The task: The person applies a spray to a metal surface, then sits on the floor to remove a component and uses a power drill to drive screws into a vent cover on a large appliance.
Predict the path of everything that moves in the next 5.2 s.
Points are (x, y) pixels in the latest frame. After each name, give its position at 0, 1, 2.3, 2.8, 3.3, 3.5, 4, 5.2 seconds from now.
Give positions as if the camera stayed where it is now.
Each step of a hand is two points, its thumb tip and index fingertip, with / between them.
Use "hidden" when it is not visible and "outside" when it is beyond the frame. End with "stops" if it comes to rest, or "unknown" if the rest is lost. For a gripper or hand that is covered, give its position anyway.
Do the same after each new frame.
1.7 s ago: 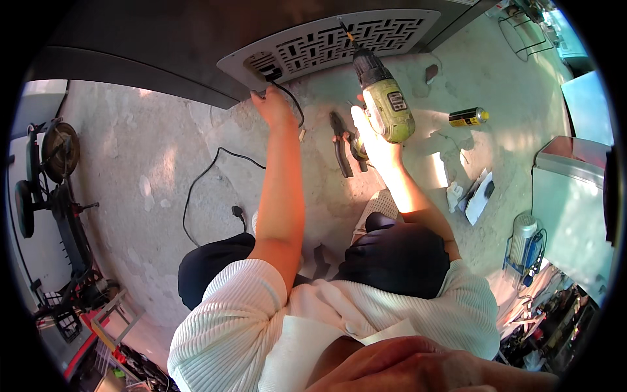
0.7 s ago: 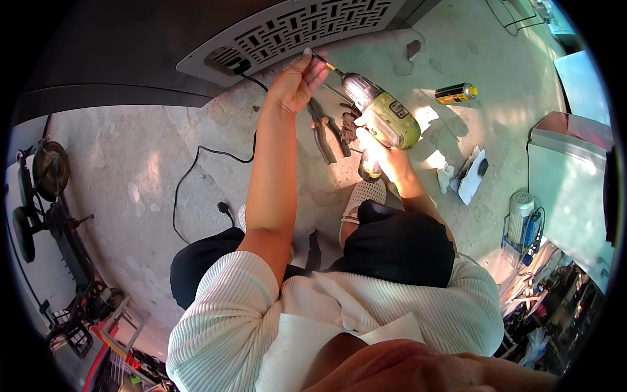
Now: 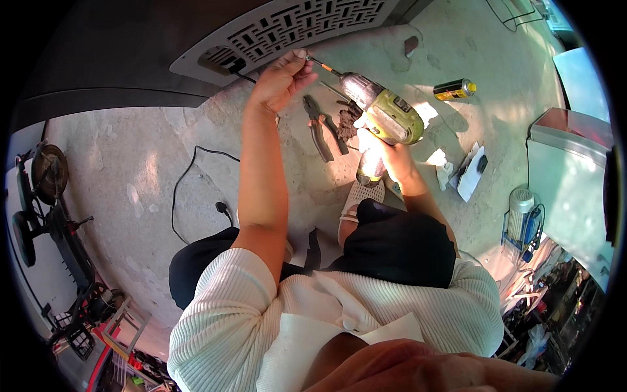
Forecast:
green cordless drill: (386, 110) (409, 103) (423, 69) (430, 64) (431, 63) (433, 62) (408, 67) (437, 55)
small screw: (306, 56) (381, 13) hidden hidden hidden hidden outside outside
left hand: (300, 53)/(308, 56) (364, 4)/(364, 18) outside (308, 77)/(312, 83) (218, 73)/(225, 81) stops
right hand: (364, 136)/(362, 124) (381, 108)/(385, 99) (394, 68)/(399, 60) (398, 64)/(398, 61) (399, 62)/(403, 63) (400, 62)/(403, 63) (378, 60)/(380, 59) (404, 56)/(405, 56)

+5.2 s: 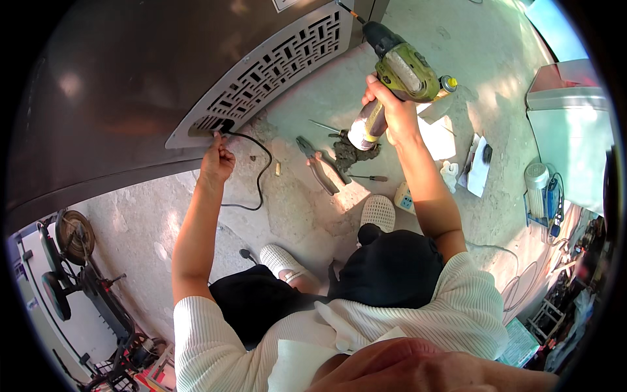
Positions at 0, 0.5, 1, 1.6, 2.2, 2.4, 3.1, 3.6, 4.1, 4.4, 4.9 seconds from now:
green cordless drill: (402, 67) (412, 95) (345, 152) (344, 153) (337, 153) (323, 154) (242, 196) (246, 188) (245, 190) (257, 187) (261, 192)
small screw: hidden hidden hidden (246, 122) (238, 123) (225, 128) (181, 130) stops
left hand: (215, 131)/(224, 137) (225, 136)/(227, 136) (256, 133)/(266, 126) (238, 120)/(255, 122) (231, 123)/(247, 123) (218, 128)/(233, 127) (184, 138)/(191, 133) (184, 139)/(191, 131) (230, 224)/(226, 199) (185, 158)/(168, 143) (185, 154)/(172, 140)
right hand: (370, 80)/(372, 79) (381, 105)/(379, 99) (331, 180)/(326, 168) (328, 183)/(322, 168) (320, 184)/(315, 168) (306, 181)/(302, 162) (254, 219)/(237, 185) (254, 215)/(246, 178) (264, 198)/(250, 168) (270, 189)/(254, 168) (284, 184)/(256, 171)

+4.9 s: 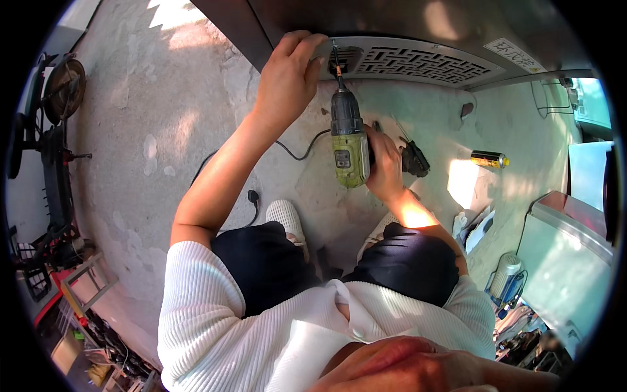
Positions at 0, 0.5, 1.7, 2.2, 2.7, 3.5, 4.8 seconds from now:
green cordless drill: (349, 147) (360, 146) (356, 135) (350, 135) (341, 153) (439, 145) (443, 148)
black and orange pliers: (377, 127) (377, 127) (377, 127) (377, 127) (377, 127) (377, 127) (381, 150)
right hand: (371, 153)/(364, 126) (360, 155)/(364, 129) (350, 151)/(364, 127) (350, 151)/(361, 125) (358, 166)/(361, 132) (437, 165)/(453, 153) (368, 178)/(386, 164)

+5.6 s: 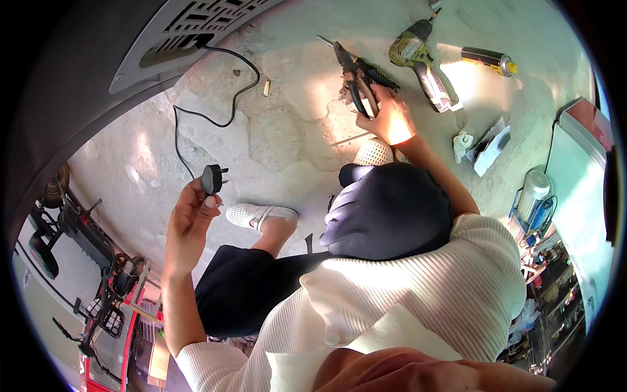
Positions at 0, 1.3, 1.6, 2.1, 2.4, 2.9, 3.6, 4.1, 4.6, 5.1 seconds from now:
black and orange pliers: (355, 78) (381, 77) stops
black power plug with cord: (212, 179) (398, 182) (432, 234) (407, 178) (428, 181) (428, 171) (424, 172) (425, 169) (423, 167) (422, 164)
left hand: (216, 200)/(216, 183) (388, 192)/(383, 174) (392, 203)/(387, 185) (370, 196)/(370, 174) (354, 185)/(353, 163) (344, 189)/(345, 168) (342, 190)/(344, 170) (347, 192)/(349, 172) (344, 193)/(346, 172) (340, 185)/(342, 165)
right hand: (362, 112)/(374, 87) (391, 176)/(403, 165) (426, 231)/(436, 222) (403, 178)/(414, 171) (423, 178)/(432, 173) (424, 171)/(435, 164) (419, 173)/(432, 165) (418, 169)/(432, 162) (418, 169)/(429, 164) (419, 165)/(426, 163)

